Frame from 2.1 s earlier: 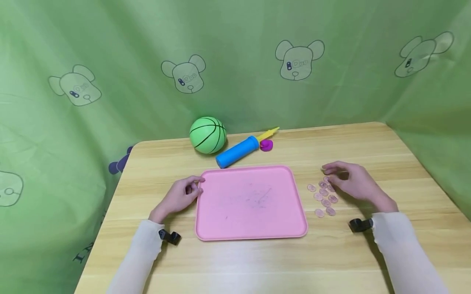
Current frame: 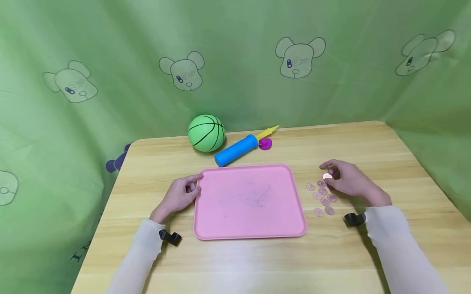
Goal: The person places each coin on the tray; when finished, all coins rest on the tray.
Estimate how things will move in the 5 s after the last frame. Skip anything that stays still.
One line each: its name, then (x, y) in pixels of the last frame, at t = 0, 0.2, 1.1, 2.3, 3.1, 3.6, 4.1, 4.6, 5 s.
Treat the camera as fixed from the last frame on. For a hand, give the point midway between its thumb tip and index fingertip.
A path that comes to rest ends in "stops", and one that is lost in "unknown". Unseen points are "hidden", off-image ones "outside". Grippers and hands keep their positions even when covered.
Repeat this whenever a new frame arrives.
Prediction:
small coin: (327, 176) (328, 175) (284, 168) (220, 178) (210, 182) stops
right hand: (333, 174) (333, 175) (295, 165) (232, 174) (220, 179) (222, 179) (230, 178) (243, 179) (268, 176)

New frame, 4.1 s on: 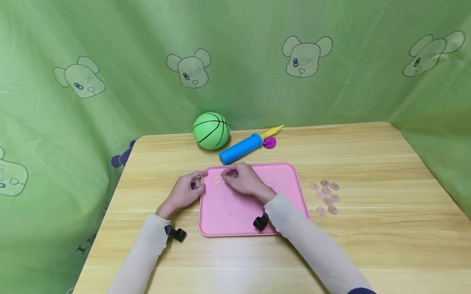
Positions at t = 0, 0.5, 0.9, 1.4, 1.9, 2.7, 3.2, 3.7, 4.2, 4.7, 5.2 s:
small coin: (335, 186) (335, 186) (335, 186) (335, 186) (335, 186) (335, 186) (337, 186) (337, 186) (337, 185) (335, 180) (321, 176)
right hand: (234, 176) (247, 177) (272, 175) (298, 178) (331, 180) (344, 187) (345, 189) (347, 187) (345, 187) (342, 182) (332, 174)

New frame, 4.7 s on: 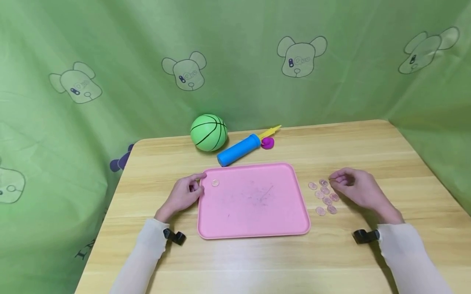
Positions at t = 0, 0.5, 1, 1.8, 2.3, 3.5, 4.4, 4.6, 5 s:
small coin: (333, 180) (319, 175) (295, 173) (255, 176) (239, 178) (227, 182) stops
right hand: (340, 181) (330, 173) (306, 170) (266, 173) (248, 175) (238, 177) (269, 168) (280, 165) (305, 163)

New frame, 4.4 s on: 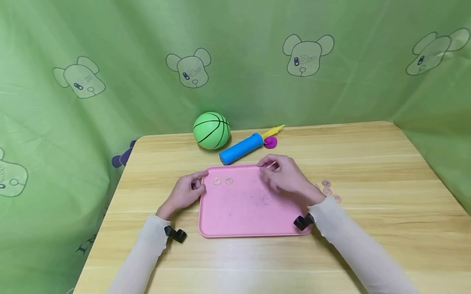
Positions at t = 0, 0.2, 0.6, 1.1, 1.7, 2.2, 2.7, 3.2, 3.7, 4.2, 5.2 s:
small coin: (326, 184) (326, 184) (326, 184) (326, 184) (326, 184) (326, 183) (326, 180) (326, 180) (320, 171) (295, 172) (253, 177)
right hand: (271, 168) (283, 165) (308, 163) (333, 171) (334, 180) (333, 178) (332, 179) (334, 181) (331, 170) (307, 170) (264, 174)

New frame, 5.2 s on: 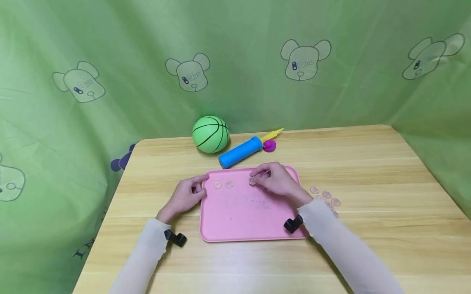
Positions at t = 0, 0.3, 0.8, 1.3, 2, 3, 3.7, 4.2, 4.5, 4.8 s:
small coin: (252, 180) (246, 182) (241, 183) stops
right hand: (263, 178) (256, 179) (251, 180) (252, 178) (256, 178) (293, 176) (327, 181) (325, 190) stops

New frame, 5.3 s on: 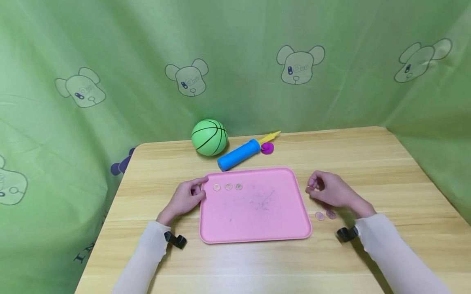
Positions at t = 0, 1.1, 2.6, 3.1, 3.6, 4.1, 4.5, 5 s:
small coin: (310, 189) (284, 180) (250, 185) stops
right hand: (319, 189) (295, 178) (261, 181) (266, 178) (277, 178) (302, 175) (314, 176) (324, 185)

